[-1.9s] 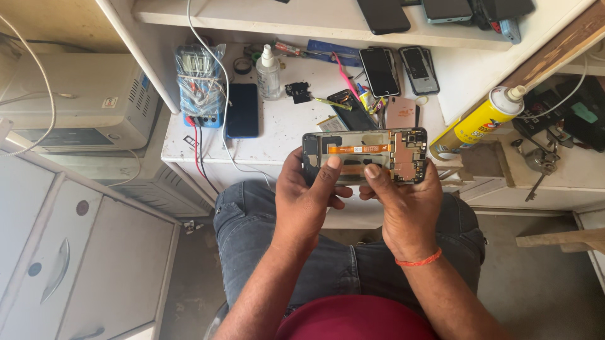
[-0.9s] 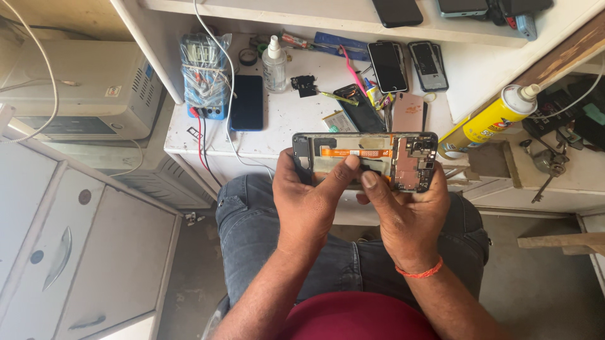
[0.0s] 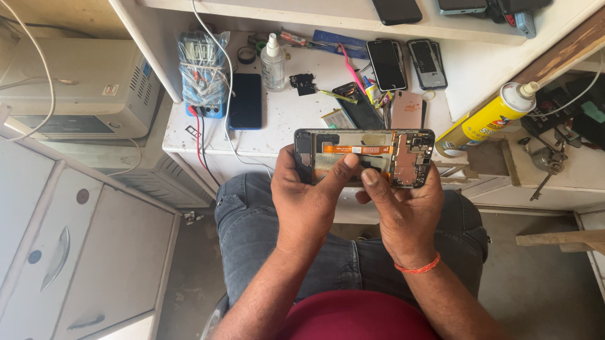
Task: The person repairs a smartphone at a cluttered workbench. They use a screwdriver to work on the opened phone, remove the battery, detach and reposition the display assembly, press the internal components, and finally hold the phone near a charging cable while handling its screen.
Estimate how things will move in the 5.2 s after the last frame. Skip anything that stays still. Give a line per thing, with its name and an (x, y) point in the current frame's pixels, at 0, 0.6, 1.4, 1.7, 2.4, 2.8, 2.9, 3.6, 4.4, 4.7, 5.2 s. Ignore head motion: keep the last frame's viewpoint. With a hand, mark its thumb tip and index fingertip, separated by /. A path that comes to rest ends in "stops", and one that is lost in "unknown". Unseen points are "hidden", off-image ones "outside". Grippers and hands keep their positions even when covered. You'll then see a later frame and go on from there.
opened smartphone with exposed internals: (364, 158) (365, 158) (363, 158) (362, 157) (363, 158) (363, 157) (363, 157) (362, 155) (362, 156) (362, 158) (369, 171)
left hand: (348, 159)/(324, 147) (349, 159)/(325, 147) (347, 158)/(325, 147) (347, 158)/(324, 146) (347, 158)/(323, 145) (344, 159)/(323, 144) (342, 158)/(322, 143) (333, 167)/(317, 141) (327, 157)/(319, 145) (326, 153)/(324, 151) (332, 153)/(336, 162)
right hand: (370, 173)/(382, 154) (371, 172)/(383, 153) (370, 173)/(381, 151) (369, 173)/(380, 153) (371, 175)/(379, 155) (371, 174)/(380, 157) (372, 174)/(381, 158) (373, 171)/(381, 157) (373, 173)/(381, 158) (373, 174)/(380, 158) (382, 166)/(406, 155)

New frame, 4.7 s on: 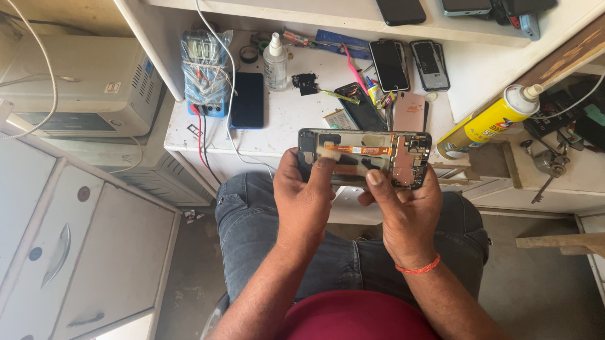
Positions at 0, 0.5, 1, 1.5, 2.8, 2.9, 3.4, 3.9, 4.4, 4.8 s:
opened smartphone with exposed internals: (364, 159) (371, 172) (365, 178) (365, 181) (299, 160) (301, 160) (312, 164) (324, 156) stops
left hand: (328, 154)/(326, 152) (334, 154)/(338, 163) (334, 157)/(341, 169) (340, 158)/(341, 178) (297, 176)/(294, 172) (300, 179)/(296, 173) (303, 181)/(307, 177) (326, 181)/(309, 159) (337, 170)/(297, 148) (336, 169)/(293, 153)
right hand: (375, 175)/(383, 159) (385, 167)/(408, 156) (380, 165)/(390, 171) (384, 160)/(388, 171) (356, 202)/(355, 198) (350, 204)/(349, 198) (316, 204)/(309, 169) (345, 186)/(341, 168) (352, 192)/(345, 170) (354, 193)/(343, 170)

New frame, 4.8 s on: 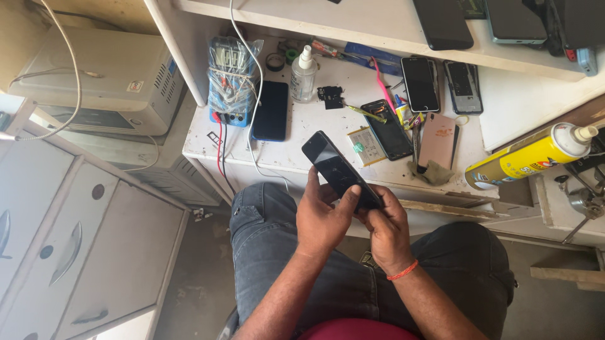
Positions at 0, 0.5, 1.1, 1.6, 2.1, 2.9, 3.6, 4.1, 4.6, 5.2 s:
opened smartphone with exposed internals: (342, 174) (358, 173) (356, 174) (343, 179) (312, 187) (313, 176) (321, 180) (332, 182) stops
phone battery with green sticker: (367, 145) (367, 145) (367, 145) (367, 145) (367, 145) (368, 159) (342, 184) (342, 183) (336, 181) (343, 186)
left hand: (356, 189)/(311, 166) (338, 182)/(333, 169) (334, 181)/(333, 171) (343, 184)/(330, 172) (319, 188)/(322, 184) (317, 192)/(325, 174) (313, 179)/(317, 171) (324, 184)/(330, 173) stops
right hand: (371, 214)/(362, 189) (367, 213)/(365, 194) (367, 215)/(364, 193) (358, 217)/(356, 205) (354, 210)/(354, 189) (367, 181)/(361, 164) (362, 200)/(357, 185) (358, 204)/(351, 185) (349, 213)/(338, 190) (367, 212)/(342, 191)

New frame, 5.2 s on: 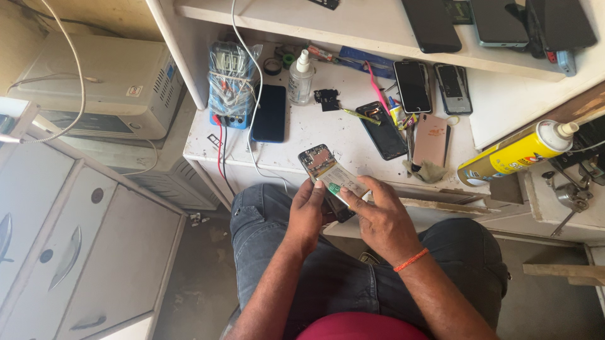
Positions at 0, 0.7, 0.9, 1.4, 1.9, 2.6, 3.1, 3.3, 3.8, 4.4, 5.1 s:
left hand: (318, 183)/(328, 173) (321, 187)/(329, 177) (321, 186)/(330, 176) (328, 190)/(335, 177) (327, 191)/(333, 177) (323, 187)/(331, 175) (329, 189)/(336, 176) (326, 189)/(336, 178) (321, 186)/(333, 179) (326, 189)/(334, 178) (325, 189)/(334, 178)
right hand: (364, 211)/(340, 190) (354, 210)/(347, 200) (347, 206)/(351, 190) (343, 210)/(360, 177) (343, 213)/(364, 183) (349, 215)/(367, 184) (347, 213)/(366, 181) (345, 215)/(366, 182) (350, 206)/(360, 182) (363, 194)/(366, 190) (360, 198)/(360, 191)

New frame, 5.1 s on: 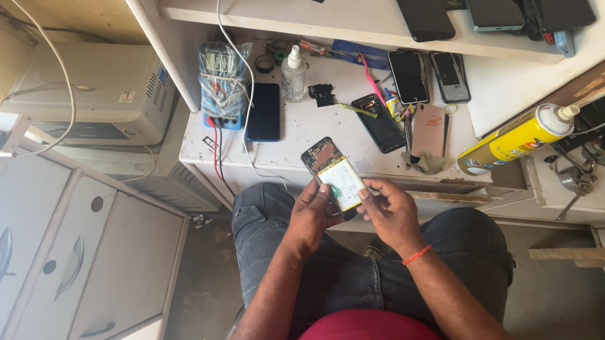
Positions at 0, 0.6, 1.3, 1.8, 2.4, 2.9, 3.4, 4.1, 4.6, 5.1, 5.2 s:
opened smartphone with exposed internals: (334, 178) (340, 182) (335, 181) (326, 186) (331, 188) (334, 190) (340, 192) (343, 166) (341, 153) stops
phone battery with green sticker: (342, 184) (344, 188) (341, 187) (328, 189) (335, 194) (338, 197) (342, 200) (348, 172) (346, 157) stops
left hand: (325, 185)/(333, 174) (344, 199)/(341, 180) (336, 198)/(331, 173) (346, 195)/(333, 171) (344, 198)/(332, 178) (341, 198)/(334, 181) (344, 199)/(335, 182) (345, 169)/(316, 155) (320, 149)/(311, 136) (322, 154)/(312, 145) (324, 155)/(313, 144)
right hand: (361, 193)/(360, 185) (361, 195)/(365, 184) (352, 201)/(362, 180) (350, 212)/(349, 195) (350, 216)/(348, 184) (361, 205)/(356, 180) (367, 198)/(360, 190) (357, 166)/(355, 155) (360, 149)/(357, 138) (344, 150)/(336, 143) (346, 150)/(337, 142)

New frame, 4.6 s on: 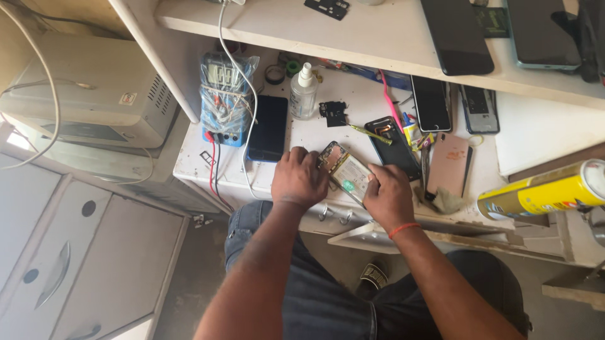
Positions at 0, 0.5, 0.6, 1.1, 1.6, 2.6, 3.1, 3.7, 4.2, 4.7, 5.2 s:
opened smartphone with exposed internals: (349, 175) (350, 179) (350, 179) (355, 179) (357, 179) (354, 179) (356, 179) stops
right hand: (369, 172)/(367, 160) (352, 172)/(344, 164) (354, 172)/(345, 164) (354, 171)/(355, 172) (358, 167)/(350, 169) (355, 172)/(348, 168) (357, 171)/(351, 168) (355, 164)/(351, 165) (350, 160)/(358, 159) (349, 162)/(357, 157) (348, 159)/(355, 153)

